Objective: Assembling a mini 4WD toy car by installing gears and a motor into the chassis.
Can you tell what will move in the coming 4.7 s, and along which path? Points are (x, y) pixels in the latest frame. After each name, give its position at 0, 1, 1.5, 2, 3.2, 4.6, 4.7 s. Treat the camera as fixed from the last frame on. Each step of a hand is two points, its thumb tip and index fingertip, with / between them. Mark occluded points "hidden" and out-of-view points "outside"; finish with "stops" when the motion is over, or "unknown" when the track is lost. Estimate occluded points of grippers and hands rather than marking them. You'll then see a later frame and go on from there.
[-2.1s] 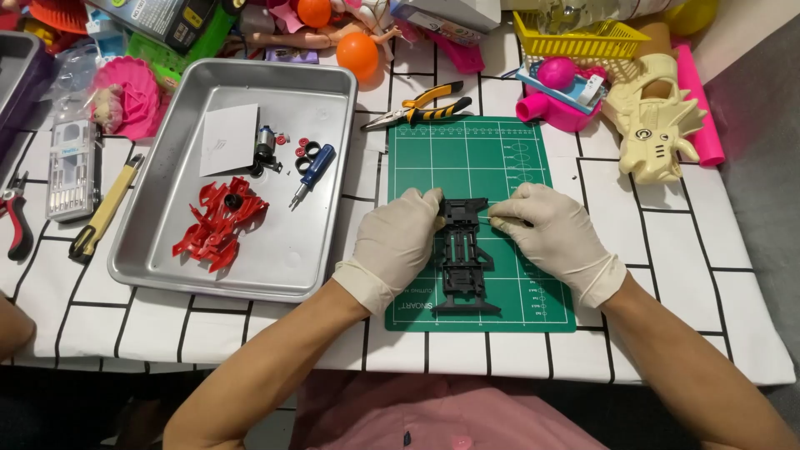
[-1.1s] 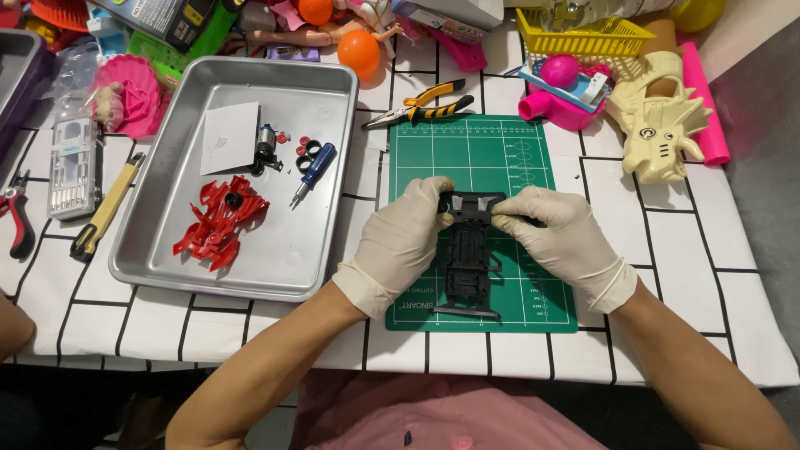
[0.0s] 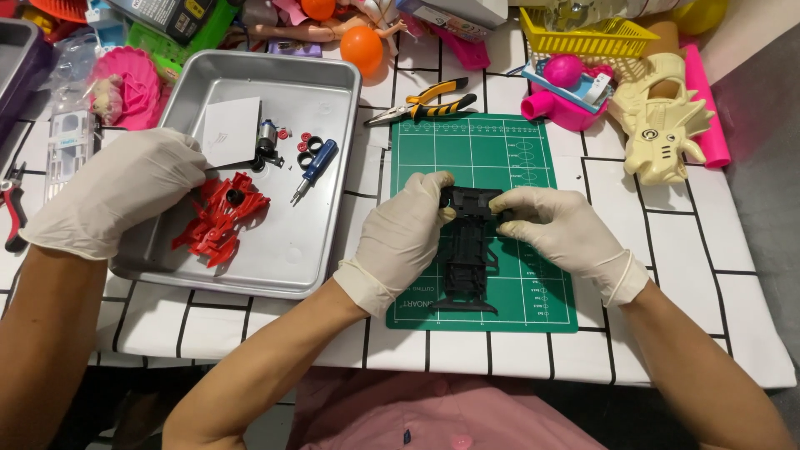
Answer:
black toy car chassis: (468, 246) (466, 236) (470, 236) (470, 238) (472, 235) (489, 225) (488, 227)
small black wheel: (446, 198) (440, 185) (442, 184) (439, 185) (443, 183) (463, 192) (463, 193)
left hand: (446, 205)/(449, 178) (455, 189)/(451, 165) (455, 188)/(451, 164) (454, 189)/(450, 166) (457, 188)/(450, 163) (463, 194)/(472, 171) (468, 196)/(473, 172)
right hand: (498, 230)/(485, 206) (502, 212)/(503, 193) (507, 212)/(509, 193) (505, 213)/(508, 197) (501, 209)/(524, 180) (509, 206)/(518, 165) (507, 209)/(518, 167)

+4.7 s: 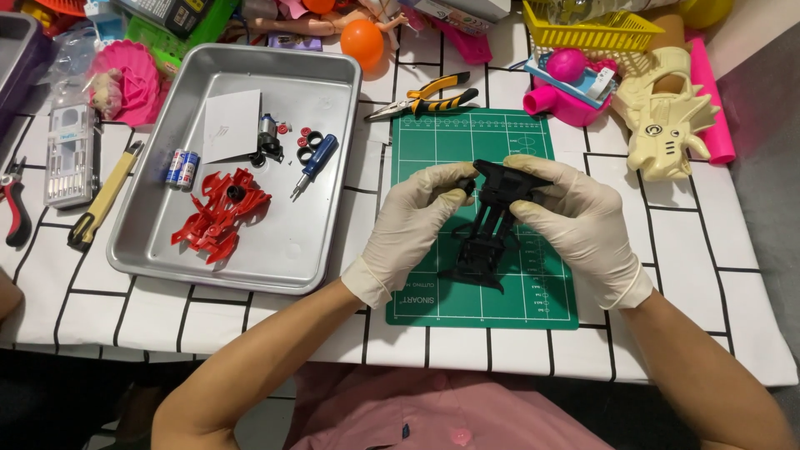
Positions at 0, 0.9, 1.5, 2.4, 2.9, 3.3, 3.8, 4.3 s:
black toy car chassis: (490, 221) (491, 224) (491, 225) (494, 232) (492, 229) (495, 236) (500, 236) (497, 248)
left hand: (470, 189)/(476, 165) (476, 198)/(474, 173) (476, 193)/(479, 174) (476, 202)/(474, 180) (480, 198)/(477, 189) (485, 210)/(476, 188) stops
right hand: (509, 203)/(521, 160) (507, 208)/(517, 166) (506, 208)/(514, 166) (510, 209)/(511, 169) (513, 214)/(518, 170) (510, 213)/(515, 171) (519, 222)/(527, 176) (511, 220)/(513, 178)

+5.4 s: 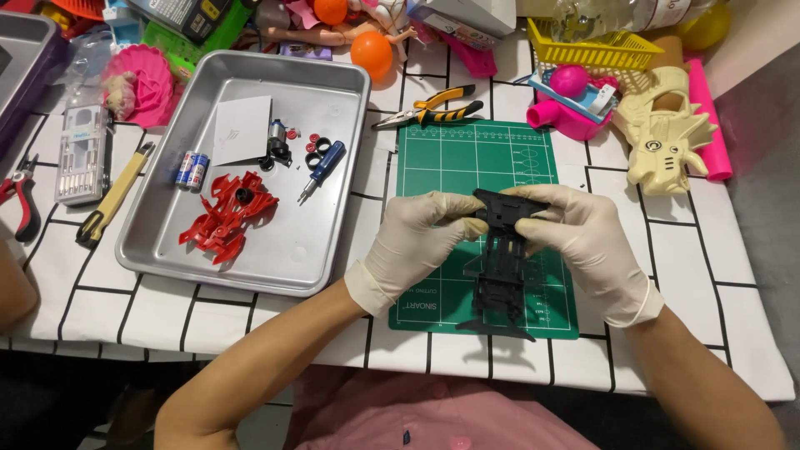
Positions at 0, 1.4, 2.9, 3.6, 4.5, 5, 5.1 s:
black toy car chassis: (502, 260) (495, 248) (496, 255) (492, 248) (489, 255) (484, 242) (484, 240)
left hand: (489, 227)/(482, 208) (488, 224)/(478, 203) (487, 223)/(477, 205) (482, 221)/(476, 204) (480, 220)/(474, 200) (483, 208)/(477, 192) (483, 205)/(477, 191)
right hand: (512, 226)/(510, 191) (510, 231)/(519, 186) (510, 226)/(512, 187) (508, 232)/(517, 188) (508, 216)/(500, 185) (502, 224)/(506, 177) (504, 221)/(510, 173)

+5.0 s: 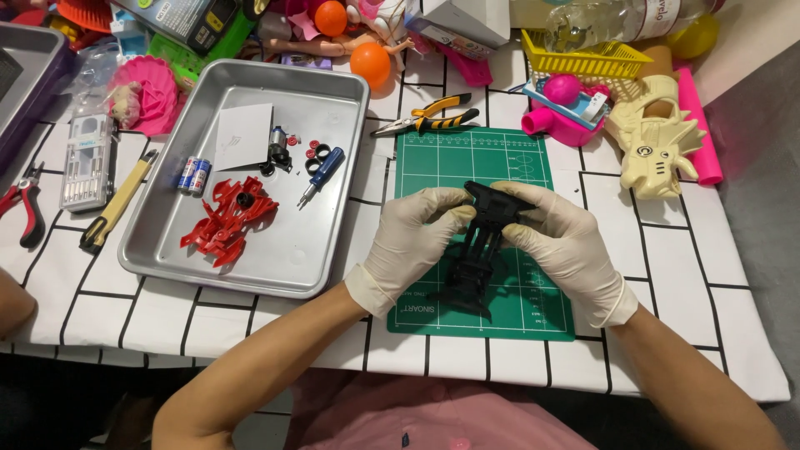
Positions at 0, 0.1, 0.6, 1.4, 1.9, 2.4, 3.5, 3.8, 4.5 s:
black toy car chassis: (480, 245) (480, 243) (480, 229) (473, 226) (477, 227) (477, 228) stops
left hand: (479, 212)/(473, 196) (478, 209)/(473, 195) (465, 192)/(468, 186) (461, 187)/(463, 190) (463, 188)/(462, 189) (466, 194)/(462, 186) (468, 201)/(464, 190) stops
right hand: (498, 227)/(501, 181) (499, 224)/(504, 177) (503, 225)/(511, 181) (503, 216)/(503, 191) (508, 208)/(504, 198) (513, 204)/(505, 199) (509, 207)/(502, 203) (503, 210)/(500, 197) (503, 212)/(502, 199)

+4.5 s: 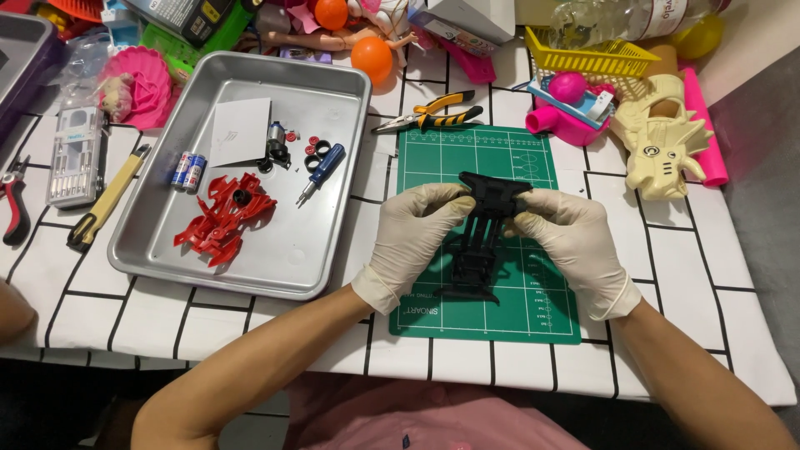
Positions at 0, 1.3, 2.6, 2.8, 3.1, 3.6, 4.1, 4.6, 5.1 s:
black toy car chassis: (481, 234) (482, 234) (480, 232) (477, 234) (476, 234) (479, 235) (475, 225) (475, 221) (480, 210)
small black wheel: hidden hidden hidden hidden hidden hidden (507, 196) (500, 181) (512, 176)
left hand: (480, 199)/(473, 191) (475, 200)/(469, 191) (465, 186)/(471, 188) (463, 183)/(469, 190) (467, 187)/(470, 190) (472, 192)/(472, 187) (455, 182)/(458, 187) (447, 178)/(453, 181) (463, 182)/(464, 178)
right hand: (509, 212)/(508, 199) (516, 206)/(507, 206) (522, 200)/(505, 210) (512, 210)/(502, 211) (515, 212)/(504, 212) (509, 213)/(499, 206) (494, 228)/(498, 182) (501, 232)/(501, 183) (503, 225)/(509, 172)

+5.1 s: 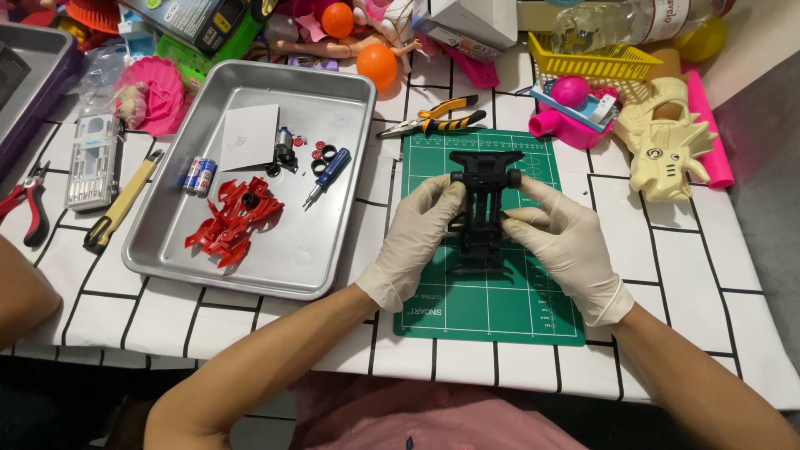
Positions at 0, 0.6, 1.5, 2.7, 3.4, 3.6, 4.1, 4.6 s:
small black wheel: (514, 179) (503, 184) (499, 194) stops
sticker sheet with white back: (249, 138) (249, 138) (259, 136) (193, 96) (219, 109) stops
left hand: (465, 184)/(467, 181) (466, 196)/(431, 137) (274, 172)/(276, 122) (273, 137)/(279, 129) (461, 222)/(454, 235) (488, 242)/(483, 251) (480, 244)/(478, 251) (484, 243)/(469, 202)
right hand: (505, 227)/(511, 175) (502, 227)/(513, 172) (508, 223)/(503, 196) (506, 227)/(500, 197) (502, 235)/(500, 224) (495, 248)/(499, 242) (489, 252)/(492, 248) (502, 230)/(501, 224)

